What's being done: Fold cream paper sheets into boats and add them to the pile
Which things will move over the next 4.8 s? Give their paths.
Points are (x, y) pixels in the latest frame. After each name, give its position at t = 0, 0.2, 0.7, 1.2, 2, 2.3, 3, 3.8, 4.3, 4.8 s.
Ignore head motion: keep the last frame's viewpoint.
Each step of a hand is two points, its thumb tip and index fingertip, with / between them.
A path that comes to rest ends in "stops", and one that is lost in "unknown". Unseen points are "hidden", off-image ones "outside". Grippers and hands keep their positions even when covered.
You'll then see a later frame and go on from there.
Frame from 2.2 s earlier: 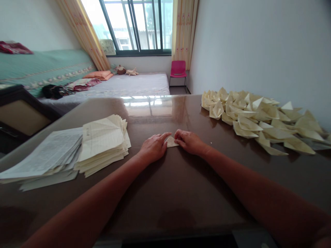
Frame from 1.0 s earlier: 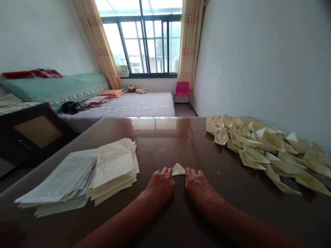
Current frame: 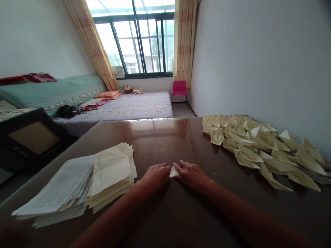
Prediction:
cream folded paper boat: (174, 172) (174, 170) (176, 162) (175, 161) (178, 168) (178, 163) (176, 157) stops
left hand: (170, 178)/(168, 176) (169, 177)/(170, 171) (174, 167)/(173, 159) (175, 164)/(178, 163) (177, 175)/(179, 169) (176, 164)/(177, 163) (171, 157)/(173, 155) (173, 162)/(176, 161) (173, 166)/(176, 165) (174, 166)/(177, 162)
right hand: (177, 177)/(175, 166) (178, 175)/(175, 166) (181, 162)/(180, 167) (177, 167)/(175, 158) (179, 170)/(173, 167) (177, 162)/(175, 167) (179, 155)/(177, 154) (179, 159)/(179, 160) (178, 159)/(174, 157) (178, 160)/(172, 158)

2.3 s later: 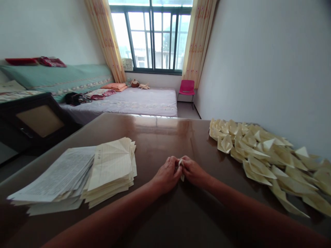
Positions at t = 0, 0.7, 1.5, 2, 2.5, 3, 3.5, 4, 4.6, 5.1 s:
cream folded paper boat: (181, 167) (179, 160) (179, 161) (179, 161) (178, 160) (178, 161) (179, 160) (178, 157) (178, 161) (178, 151)
left hand: (180, 168)/(180, 167) (174, 159)/(176, 158) (176, 166)/(179, 165) (176, 169)/(178, 169) (176, 170)/(180, 166) (178, 172)/(180, 168) (179, 169)/(181, 170) (176, 157)/(179, 154) (176, 158)/(178, 158) (168, 148)/(168, 151)
right hand: (180, 166)/(177, 170) (182, 158)/(181, 157) (183, 163)/(182, 163) (182, 163)/(177, 160) (181, 163)/(175, 161) (181, 163)/(175, 160) (180, 162)/(179, 158) (180, 157)/(180, 156) (179, 158)/(180, 158) (187, 148)/(189, 149)

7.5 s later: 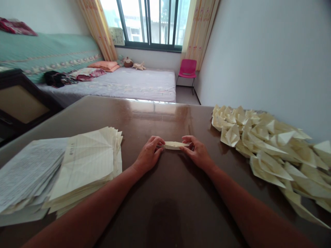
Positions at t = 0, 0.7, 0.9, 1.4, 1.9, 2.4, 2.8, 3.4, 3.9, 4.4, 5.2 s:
cream folded paper boat: (174, 145) (174, 149) (175, 149) (179, 142) (270, 124) hidden hidden hidden hidden hidden hidden
cream lined paper sheet: (86, 161) (86, 161) (86, 161) (86, 161) (86, 161) (86, 161) (86, 161) (81, 160) (87, 157) (86, 157) (175, 186)
left hand: (163, 149)/(166, 146) (168, 153)/(170, 155) (170, 155)/(173, 157) (169, 153)/(176, 148) (166, 148)/(169, 146) (166, 149)/(171, 149) (162, 179)/(169, 176) (105, 176)/(108, 168) (97, 165)/(96, 170) (97, 171)/(100, 169) (184, 199)/(185, 190)
right hand: (181, 148)/(182, 140) (179, 152)/(177, 149) (178, 151)/(177, 149) (184, 143)/(182, 143) (254, 123)/(253, 123) (211, 145)/(207, 139) (191, 163)/(188, 155) (194, 162)/(189, 157) (198, 171)/(191, 166) (198, 170)/(192, 166) (201, 208)/(183, 196)

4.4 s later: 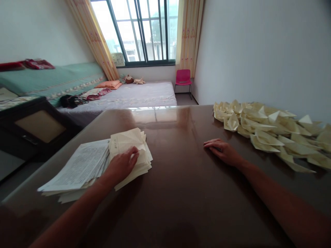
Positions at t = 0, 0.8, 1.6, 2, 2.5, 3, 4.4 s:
cream lined paper sheet: (128, 146) (195, 156) (191, 152) (191, 152) (191, 151) (192, 150) (199, 159)
left hand: (138, 155)/(137, 156) (204, 166)/(204, 162) (185, 155)/(182, 145) (182, 156)/(183, 155) (190, 165)/(194, 160) (189, 167)/(196, 161) (194, 168)/(195, 167)
right hand: (211, 149)/(205, 148) (218, 173)/(203, 167) (202, 153)/(197, 144) (203, 153)/(198, 152) (202, 153)/(198, 152) (203, 164)/(196, 161) (210, 168)/(204, 167)

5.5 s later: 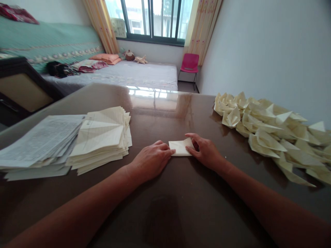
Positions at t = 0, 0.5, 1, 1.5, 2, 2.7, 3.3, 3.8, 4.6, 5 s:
cream lined paper sheet: (180, 147) (180, 148) (180, 149) (180, 149) (180, 148) (181, 148) (182, 149) (184, 140) (186, 145) (186, 150)
left hand: (172, 157)/(176, 154) (172, 157)/(176, 152) (173, 160)/(176, 155) (173, 161)/(173, 158) (179, 164)/(182, 156) (175, 165)/(177, 156) (175, 159)/(174, 146) (176, 152)/(181, 147) (175, 147)/(178, 140) (173, 156)/(181, 154)
right hand: (188, 147)/(185, 136) (187, 147)/(183, 145) (187, 147)/(183, 145) (187, 147)/(183, 145) (188, 147)/(184, 143) (180, 181)/(186, 155) (191, 157)/(194, 160) (192, 144)/(193, 138) (194, 141)/(191, 135) (191, 143)/(189, 139)

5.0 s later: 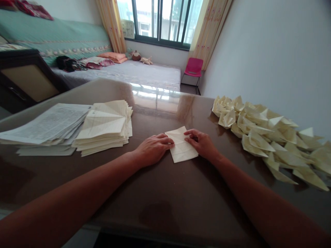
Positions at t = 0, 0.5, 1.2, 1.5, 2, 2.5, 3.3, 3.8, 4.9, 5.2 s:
cream lined paper sheet: (181, 144) (179, 143) (177, 137) (176, 137) (176, 137) (176, 137) (177, 136) (182, 137) (179, 141) (179, 144)
left hand: (169, 148)/(176, 147) (170, 148)/(176, 144) (172, 149)/(173, 149) (167, 148)/(171, 149) (167, 148)/(170, 148) (170, 151)/(175, 147) (170, 152)/(178, 147) (168, 152)/(179, 146) (170, 155)/(178, 141) (174, 162)/(179, 153)
right hand: (186, 138)/(185, 135) (183, 160)/(176, 146) (183, 152)/(181, 152) (183, 145)/(187, 151) (182, 144)/(185, 147) (182, 144)/(185, 147) (183, 143)/(183, 141) (187, 158)/(182, 157) (189, 142)/(182, 141) (188, 142)/(180, 143)

